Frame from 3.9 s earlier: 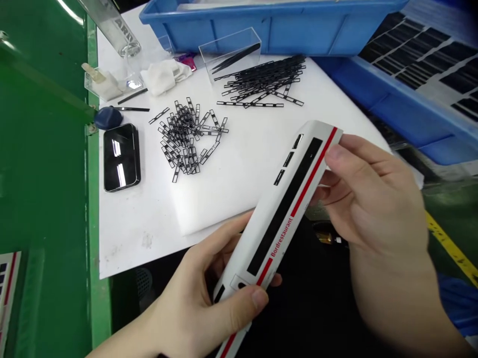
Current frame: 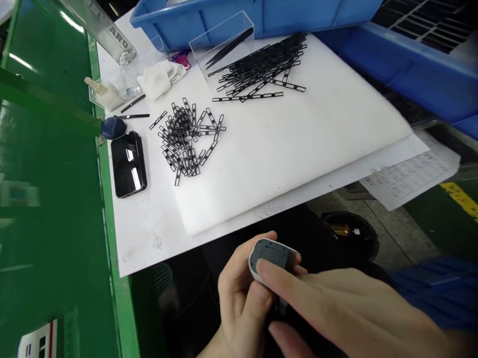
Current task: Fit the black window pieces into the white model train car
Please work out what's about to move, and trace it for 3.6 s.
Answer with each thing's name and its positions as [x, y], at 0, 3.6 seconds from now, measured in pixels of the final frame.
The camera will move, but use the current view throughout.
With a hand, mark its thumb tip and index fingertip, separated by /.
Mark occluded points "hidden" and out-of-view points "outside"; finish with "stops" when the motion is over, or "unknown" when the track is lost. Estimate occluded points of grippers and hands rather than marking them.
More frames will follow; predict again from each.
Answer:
white model train car with red stripe: [270, 288] outside
white model train car with red stripe: [39, 342] [121, 233]
left hand: [265, 276]/[271, 236] [169, 227]/[191, 189]
right hand: [282, 306]/[261, 261] [230, 133]/[225, 140]

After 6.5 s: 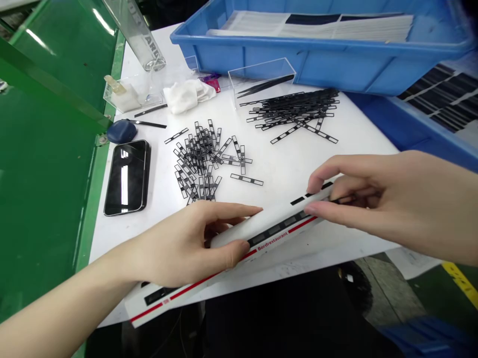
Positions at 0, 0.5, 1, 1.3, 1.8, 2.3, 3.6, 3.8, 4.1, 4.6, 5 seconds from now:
white model train car with red stripe: [240, 249] [267, 246] [266, 252] [264, 256] [262, 260] [270, 266] hidden hidden hidden [235, 199] [233, 237]
long black window frame strip: [280, 228] [318, 193] [294, 191] [293, 197] [285, 195] [292, 210] hidden hidden hidden [238, 167] [248, 179]
long dark window pane strip: hidden hidden hidden hidden hidden hidden [361, 57] [356, 57] [360, 53] hidden [299, 195]
left hand: [255, 247]/[269, 215] [265, 256]/[271, 205] [271, 255]/[272, 211] [268, 255]/[270, 209] [267, 254]/[264, 204] [268, 260]/[267, 210] unknown

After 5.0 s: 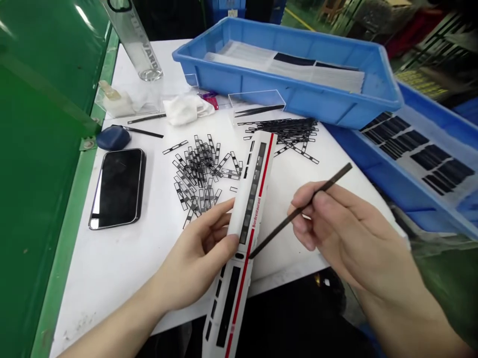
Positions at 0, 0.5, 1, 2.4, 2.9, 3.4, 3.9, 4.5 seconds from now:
white model train car with red stripe: [240, 249] [242, 248] [243, 249] [251, 241] [244, 245] [247, 245] [249, 242] [254, 256]
long dark window pane strip: [301, 210] [285, 189] [276, 187] [265, 202] [259, 194] [260, 197] [263, 198] [271, 208]
left hand: [246, 229]/[250, 199] [249, 234]/[259, 197] [249, 235]/[257, 197] [261, 247]/[254, 198] [254, 250]/[254, 200] [257, 255]/[261, 203] [256, 248]/[259, 209] [257, 259]/[261, 211]
right hand: [314, 194]/[296, 203] [292, 174]/[273, 183] [280, 173]/[264, 182] [267, 194]/[306, 131] [247, 220]/[250, 190] [249, 219]/[242, 200] [249, 230]/[246, 209] [266, 213]/[267, 195]

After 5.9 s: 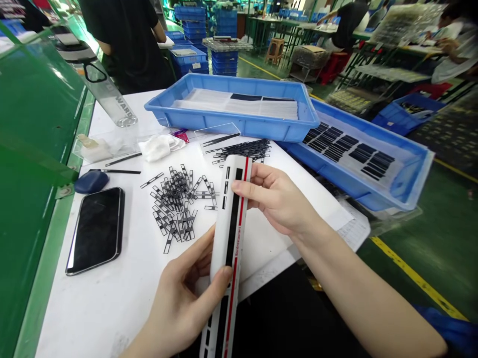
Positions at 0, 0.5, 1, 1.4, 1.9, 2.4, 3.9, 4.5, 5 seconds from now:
white model train car with red stripe: [226, 261] [228, 260] [232, 263] [261, 270] [306, 305] [302, 293] [283, 302] [219, 186] [233, 252]
long dark window pane strip: [234, 219] [235, 220] [238, 228] [264, 241] [306, 292] [305, 303] [262, 265] hidden hidden
left hand: [232, 262]/[223, 223] [233, 263]/[225, 224] [234, 272]/[231, 230] [246, 296]/[248, 244] [285, 309]/[262, 251] [269, 267]/[270, 238] [272, 238]/[249, 211] [156, 195]/[227, 214] [230, 275]/[234, 237]
right hand: [230, 184]/[231, 179] [232, 176]/[232, 175] [240, 175]/[244, 182] [276, 181]/[278, 201] [318, 243]/[311, 256] [329, 268]/[316, 290] outside/[265, 320] [304, 214]/[281, 221] [254, 208]/[247, 207]

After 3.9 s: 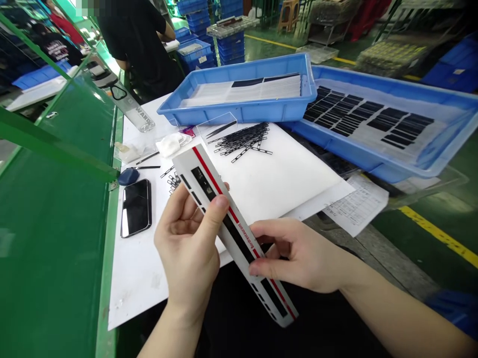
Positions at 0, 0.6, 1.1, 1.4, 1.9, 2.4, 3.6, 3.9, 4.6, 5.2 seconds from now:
white model train car with red stripe: [235, 237] [197, 165] [219, 216] [217, 224] [222, 208] [233, 196] stops
short black window frame strip: [215, 189] [215, 189] [215, 189] [218, 189] [220, 187] [217, 213] [214, 218] [214, 218] [212, 218] [218, 215]
left hand: [223, 194]/[208, 177] [152, 173]/[208, 186] [218, 232]/[225, 208] [199, 255]/[215, 209] [210, 229]/[218, 209] [206, 239]/[219, 203] [207, 238]/[221, 204] [206, 238]/[221, 205] [207, 237]/[221, 204] [209, 219]/[219, 205]
right hand: [246, 274]/[232, 253] [263, 180]/[247, 188] [234, 183]/[229, 182] [219, 192]/[217, 191] [219, 186]/[218, 189] [217, 207]/[218, 211] [224, 214]/[217, 219] unknown

